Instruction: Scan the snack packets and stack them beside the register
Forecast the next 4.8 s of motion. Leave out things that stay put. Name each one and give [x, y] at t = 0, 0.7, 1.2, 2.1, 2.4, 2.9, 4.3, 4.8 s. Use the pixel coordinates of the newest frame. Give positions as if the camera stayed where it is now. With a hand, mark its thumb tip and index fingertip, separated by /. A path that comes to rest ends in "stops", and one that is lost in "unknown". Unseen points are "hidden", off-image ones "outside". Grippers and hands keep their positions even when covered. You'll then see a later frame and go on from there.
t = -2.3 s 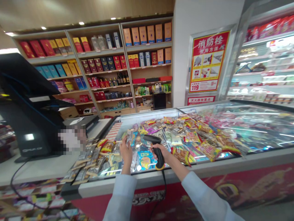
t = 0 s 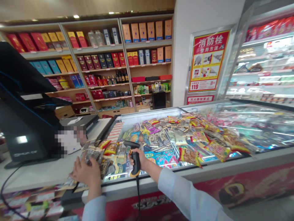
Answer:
black barcode scanner: [135, 155] [144, 147] [197, 130] [215, 139] [215, 138] [202, 142] [203, 144] [202, 145]
clear packet of dark snack: [90, 156] [89, 155] [96, 163] hidden hidden hidden hidden hidden
yellow and red snack packet: [190, 157] [190, 157] [190, 157] [189, 155] [176, 136] [160, 125] [160, 131] [160, 129]
left hand: [91, 157]/[85, 153] [93, 153]/[87, 150] [153, 132]/[148, 125] [185, 162]/[183, 148] [177, 143]/[173, 135] [165, 133]/[161, 126] [165, 130]/[159, 130] unknown
right hand: [134, 151]/[132, 152] [143, 143]/[141, 144] [196, 128]/[194, 127] [213, 134]/[210, 135] [213, 134]/[211, 134] [199, 138]/[197, 141] [200, 140]/[198, 141] [200, 141]/[195, 141]

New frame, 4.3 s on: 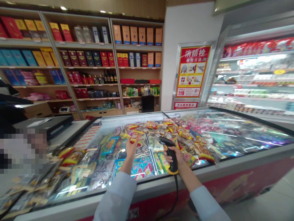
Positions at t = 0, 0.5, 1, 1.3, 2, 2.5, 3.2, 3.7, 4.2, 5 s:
black barcode scanner: [171, 153] [170, 154] [169, 154] [169, 154] [169, 155] [169, 155] [170, 153] [148, 148] [109, 156] [105, 162]
yellow and red snack packet: [134, 137] [133, 135] [133, 134] [133, 134] [133, 134] [133, 133] [133, 134] [104, 140] [47, 152] [49, 157]
right hand: [169, 148]/[167, 150] [168, 150]/[165, 149] [168, 150]/[164, 151] [167, 151]/[164, 152] [167, 151]/[163, 152] [167, 152]/[163, 153] [168, 149]/[165, 149] [146, 146]/[145, 146] [106, 153]/[105, 155] [103, 157]/[100, 161]

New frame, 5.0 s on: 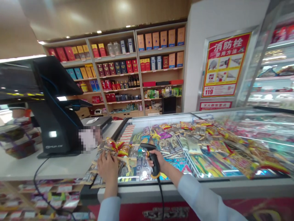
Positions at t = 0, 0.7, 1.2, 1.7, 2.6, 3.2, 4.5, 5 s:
black barcode scanner: [153, 157] [191, 145] [244, 148] [242, 148] [227, 146] [206, 157] [207, 160] [194, 155]
clear packet of dark snack: hidden hidden hidden [198, 140] [178, 131] [166, 140] [167, 139] [144, 143]
left hand: [113, 156]/[111, 151] [131, 142]/[122, 134] [187, 136]/[183, 128] [197, 142]/[197, 134] [171, 128]/[171, 128] [165, 132]/[168, 131] [166, 133]/[169, 131] unknown
right hand: [151, 152]/[148, 155] [188, 139]/[186, 141] [240, 141]/[238, 142] [239, 143]/[235, 145] [223, 141]/[222, 142] [202, 151]/[200, 155] [202, 153]/[200, 156] [188, 149]/[188, 152]

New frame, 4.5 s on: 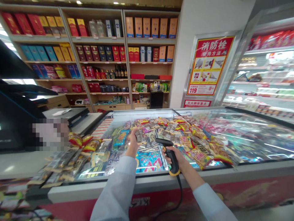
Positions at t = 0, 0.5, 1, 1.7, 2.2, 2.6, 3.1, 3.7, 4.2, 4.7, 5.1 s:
black barcode scanner: [170, 154] [159, 150] [125, 151] [122, 153] [122, 153] [136, 145] [185, 138] [209, 144] [211, 146] [199, 144] [188, 143]
clear packet of dark snack: [138, 134] [112, 139] [82, 144] [87, 146] [86, 148] hidden hidden hidden hidden hidden hidden
clear packet of dark snack: hidden hidden hidden hidden hidden hidden hidden [168, 135] [170, 136] [175, 131] [144, 119]
right hand: [167, 147]/[165, 150] [155, 144]/[155, 146] [122, 146]/[121, 149] [119, 148]/[117, 151] [119, 147]/[118, 150] [134, 138]/[133, 141] [183, 132]/[182, 135] [208, 139]/[207, 139] [210, 142]/[209, 142] unknown

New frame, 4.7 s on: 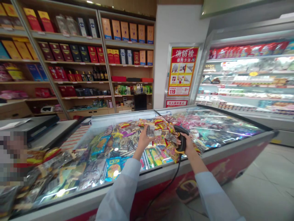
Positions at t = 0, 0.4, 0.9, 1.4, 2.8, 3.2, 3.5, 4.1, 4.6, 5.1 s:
black barcode scanner: [172, 141] [162, 141] [140, 149] [137, 150] [117, 148] [101, 157] [101, 157] [102, 157] [102, 157] [130, 141]
clear packet of dark snack: [153, 131] [121, 123] [103, 132] [102, 134] [51, 145] [47, 162] [53, 161] [67, 162] stops
left hand: [155, 137]/[148, 125] [127, 133]/[121, 119] [110, 139]/[104, 127] [107, 141]/[101, 130] [70, 147]/[61, 137] [49, 151]/[41, 148] [49, 156]/[47, 150] [58, 154]/[56, 153] [57, 153]/[55, 154] [95, 137]/[96, 137]

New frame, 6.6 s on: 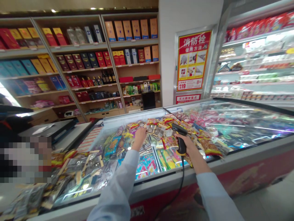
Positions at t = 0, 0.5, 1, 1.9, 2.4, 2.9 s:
black barcode scanner: [181, 138] [177, 136] [153, 144] [145, 147] [138, 142] [114, 152]
clear packet of dark snack: [146, 128] [122, 131] [115, 141] [112, 143] [93, 145] hidden
left hand: [144, 133]/[147, 132] [123, 130]/[122, 129] [113, 136]/[115, 137] [106, 136]/[113, 130] [93, 136]/[92, 135] unknown
right hand: [174, 135]/[176, 136] [170, 133]/[173, 135] [145, 141]/[148, 140] [140, 150]/[142, 150] [131, 142]/[133, 142] [109, 151]/[111, 152]

